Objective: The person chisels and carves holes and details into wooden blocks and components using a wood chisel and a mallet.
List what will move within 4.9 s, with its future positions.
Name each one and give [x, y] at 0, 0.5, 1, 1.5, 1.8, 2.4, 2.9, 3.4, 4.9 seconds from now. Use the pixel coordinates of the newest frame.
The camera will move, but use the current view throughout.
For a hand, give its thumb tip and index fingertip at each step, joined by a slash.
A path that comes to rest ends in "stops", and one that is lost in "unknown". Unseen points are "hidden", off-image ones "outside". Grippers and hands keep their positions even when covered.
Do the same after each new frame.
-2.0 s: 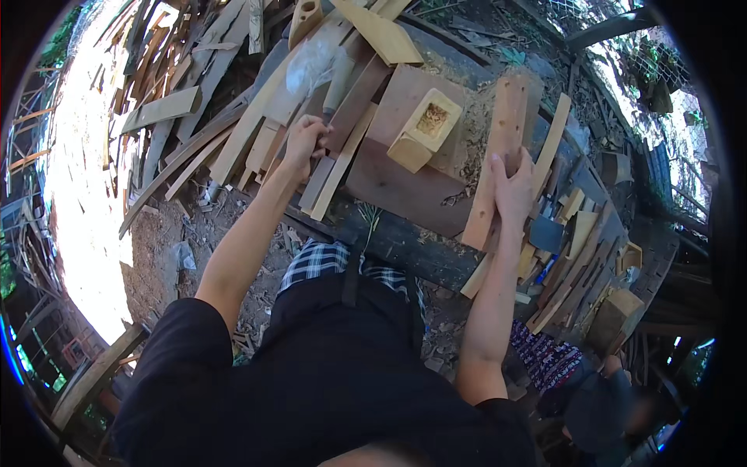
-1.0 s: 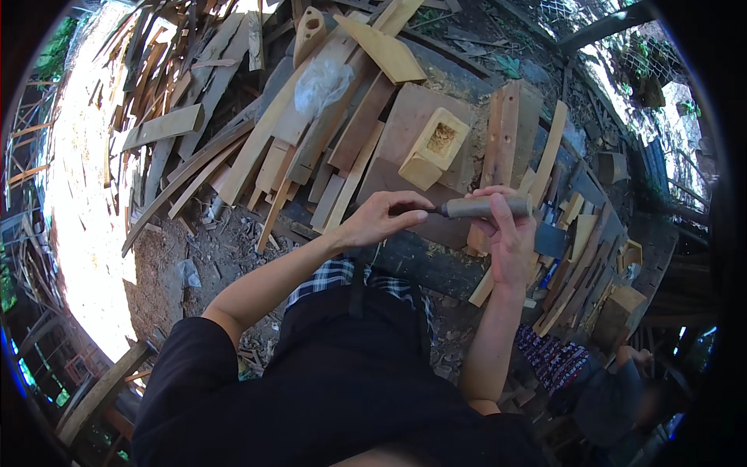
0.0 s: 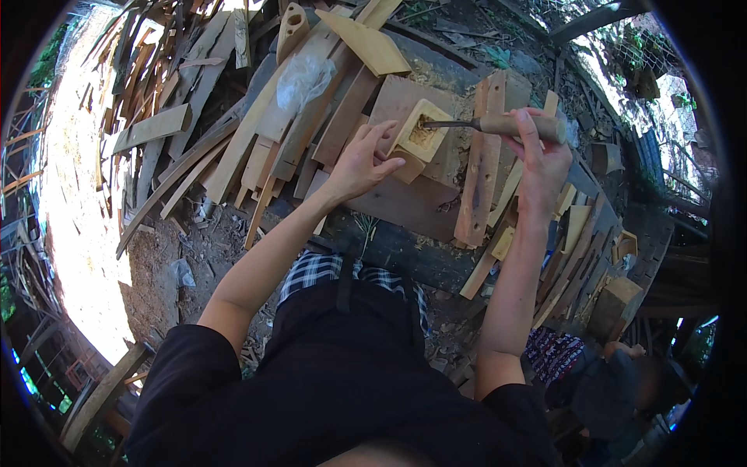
wood chisel with round wooden handle: [490, 124] [555, 208] [508, 215] [518, 252] [513, 253] [516, 243] [547, 194] [522, 167] [534, 210]
yellow wooden block with rectangular mortise: [419, 139] [415, 136] [443, 150] [479, 158] [489, 147] [494, 156] [487, 158] [494, 154] [516, 181]
long wooden beam with drilled holes: [481, 161] [481, 161] [500, 180] [517, 220] [513, 220] [521, 191] [394, 133] [393, 132] [406, 133]
left hand: [399, 157]/[395, 128] [411, 139]/[398, 117] [430, 144]/[423, 136] [473, 157]/[468, 133] [480, 148]/[481, 115] [497, 160]/[476, 133] [401, 130]/[377, 98] [414, 134]/[396, 95] [453, 184]/[463, 151]
right hand: [527, 114]/[524, 111] [549, 174]/[544, 175] [490, 201]/[498, 204] [504, 238]/[504, 236] [500, 239]/[501, 237] [499, 228]/[505, 218] [507, 174]/[482, 147] [498, 161]/[515, 157] [520, 186]/[532, 196]

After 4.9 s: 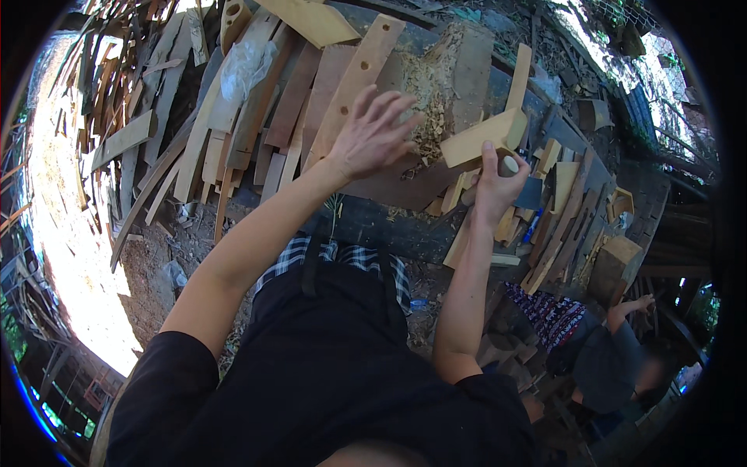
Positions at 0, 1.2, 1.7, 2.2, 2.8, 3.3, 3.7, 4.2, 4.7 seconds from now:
wood chisel with round wooden handle: [508, 168] [467, 127] [460, 124] [461, 172] [458, 183] [458, 183] [452, 182] [499, 177] [254, 176]
yellow wooden block with rectangular mortise: [482, 138] [450, 110] [449, 104] [446, 106] [444, 111] [450, 106] [443, 109] stops
left hand: [412, 149]/[418, 111] [403, 149]/[405, 130] [443, 103]/[431, 79] [434, 108]/[425, 83] [357, 102]/[349, 71] [455, 98]/[437, 75] [441, 91]/[426, 76] [494, 138]/[489, 97] [230, 155]/[240, 148]
right hand: [488, 143]/[505, 154] [440, 114]/[478, 125] [440, 109]/[469, 117] [440, 114]/[451, 121] [442, 130]/[451, 142] [441, 130]/[446, 148] [436, 123]/[448, 139] [545, 107]/[530, 121] [303, 109]/[370, 84]

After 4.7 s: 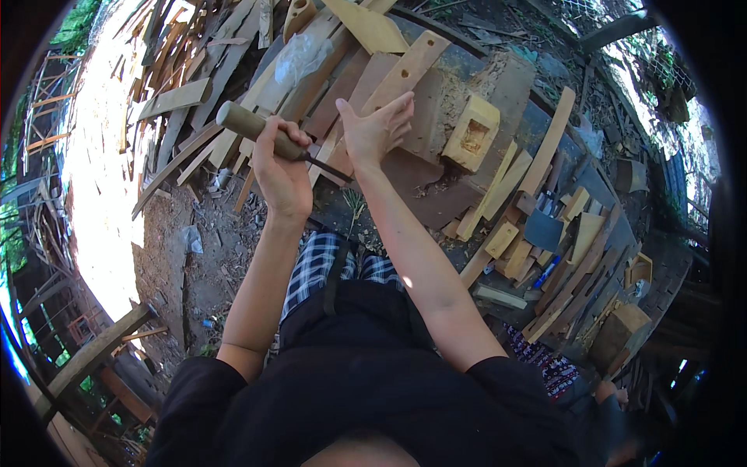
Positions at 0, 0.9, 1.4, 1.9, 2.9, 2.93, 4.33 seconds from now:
wood chisel with round wooden handle: [287, 147] [388, 62] [484, 92] [492, 102] [503, 100] [501, 98] [478, 91]
long wooden beam with drilled holes: [376, 107] [467, 217] [509, 245] [512, 233] [607, 146] [619, 135] [524, 178]
left hand: [271, 122]/[281, 120] [370, 6]/[381, 22] [512, 40]/[494, 52] [528, 61]/[512, 71] [538, 87]/[520, 89] [540, 88]/[522, 89] [506, 76]/[487, 78]
right hand: [348, 105]/[415, 96] [452, 290]/[439, 258] [488, 283]/[486, 269] [494, 269]/[491, 255] [588, 166]/[602, 151] [601, 157]/[613, 143] [520, 183]/[512, 177]

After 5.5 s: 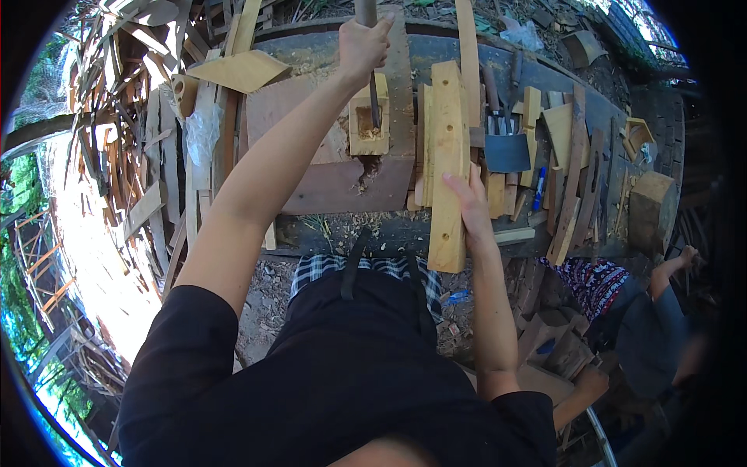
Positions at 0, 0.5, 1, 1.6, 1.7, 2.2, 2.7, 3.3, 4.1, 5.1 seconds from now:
wood chisel with round wooden handle: [370, 63] [394, 66] [396, 73] [318, 83] [339, 73] [381, 65] [394, 71] [364, 65] [340, 74] [394, 75]
long wooden beam with drilled holes: [449, 166] [537, 29] [493, 64] [460, 154] [468, 155] [464, 150] [522, 44] [458, 128] [441, 163] [517, 65]
left hand: [397, 17]/[379, 35] [432, 36]/[416, 44] [432, 48]/[418, 54] [317, 38]/[312, 60] [345, 32]/[336, 53] [405, 28]/[391, 44] [426, 44]/[411, 52] [393, 36]/[372, 48] [355, 30]/[341, 59] [430, 48]/[417, 63]
right hand: [448, 173]/[449, 162] [524, 17]/[525, 7] [497, 57]/[495, 41] [459, 158]/[457, 145] [465, 161]/[463, 149] [468, 153]/[468, 140] [509, 27]/[503, 9] [459, 134]/[457, 121] [435, 177]/[440, 162] [507, 46]/[506, 17]

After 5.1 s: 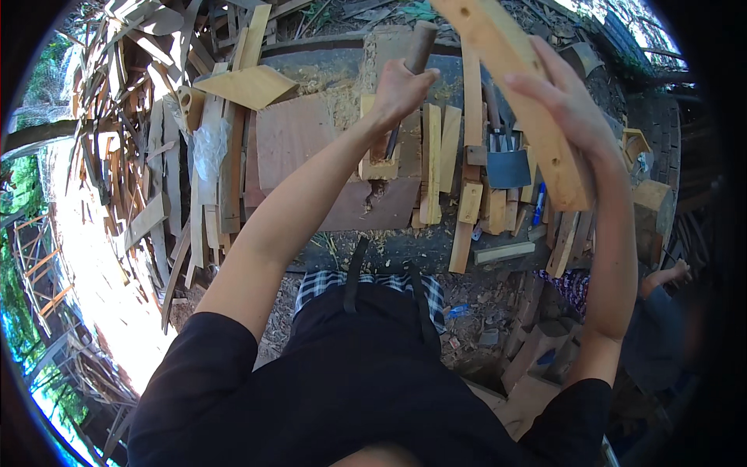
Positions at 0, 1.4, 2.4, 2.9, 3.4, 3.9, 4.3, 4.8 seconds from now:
wood chisel with round wooden handle: [404, 93] [355, 83] [384, 84] [388, 82] [375, 87] [332, 124] [334, 108] [380, 79]
long wooden beam with drilled holes: [525, 88] [468, 187] [458, 177] [495, 79] [482, 114] [413, 158] [415, 159] [421, 165]
left hand: [439, 67]/[426, 82] [368, 42]/[358, 64] [408, 48]/[393, 63] [421, 60]/[407, 76] [402, 61]/[390, 74] [348, 88]/[334, 113] [345, 66]/[339, 90] [407, 43]/[394, 57]
right hand: [517, 70]/[515, 39] [465, 195]/[467, 182] [456, 184]/[456, 173] [486, 72]/[488, 41] [482, 120]/[475, 101] [413, 181]/[422, 156] [411, 181]/[421, 156] [419, 174]/[422, 151]

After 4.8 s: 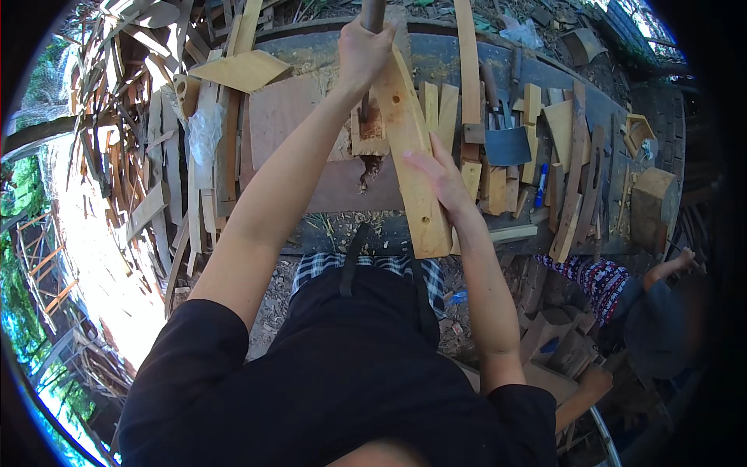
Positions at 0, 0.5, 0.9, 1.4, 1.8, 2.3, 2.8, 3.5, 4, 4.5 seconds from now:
wood chisel with round wooden handle: [369, 61] [376, 61] [368, 75] [365, 62] [346, 69] [346, 73] [359, 59] [370, 62] [348, 67] [334, 73]
long wooden beam with drilled holes: [412, 145] [489, 39] [448, 40] [461, 85] [464, 132] [448, 148] [447, 134] [466, 48] [415, 138] [407, 143]
left hand: [394, 24]/[382, 38] [403, 32]/[388, 46] [393, 45]/[382, 56] [382, 15]/[376, 29] [369, 24]/[352, 48] [363, 9]/[351, 24] [381, 9]/[371, 23] [384, 20]/[372, 26] [364, 18]/[354, 27] [344, 15]/[336, 36]
right hand: [409, 153]/[413, 131] [470, 14]/outside [445, 25]/[449, 2] [462, 98]/[463, 75] [467, 150]/[467, 127] [446, 168]/[452, 142] [447, 149]/[452, 130] [450, 30]/[454, 7] [416, 149]/[419, 132] [403, 153]/[410, 133]

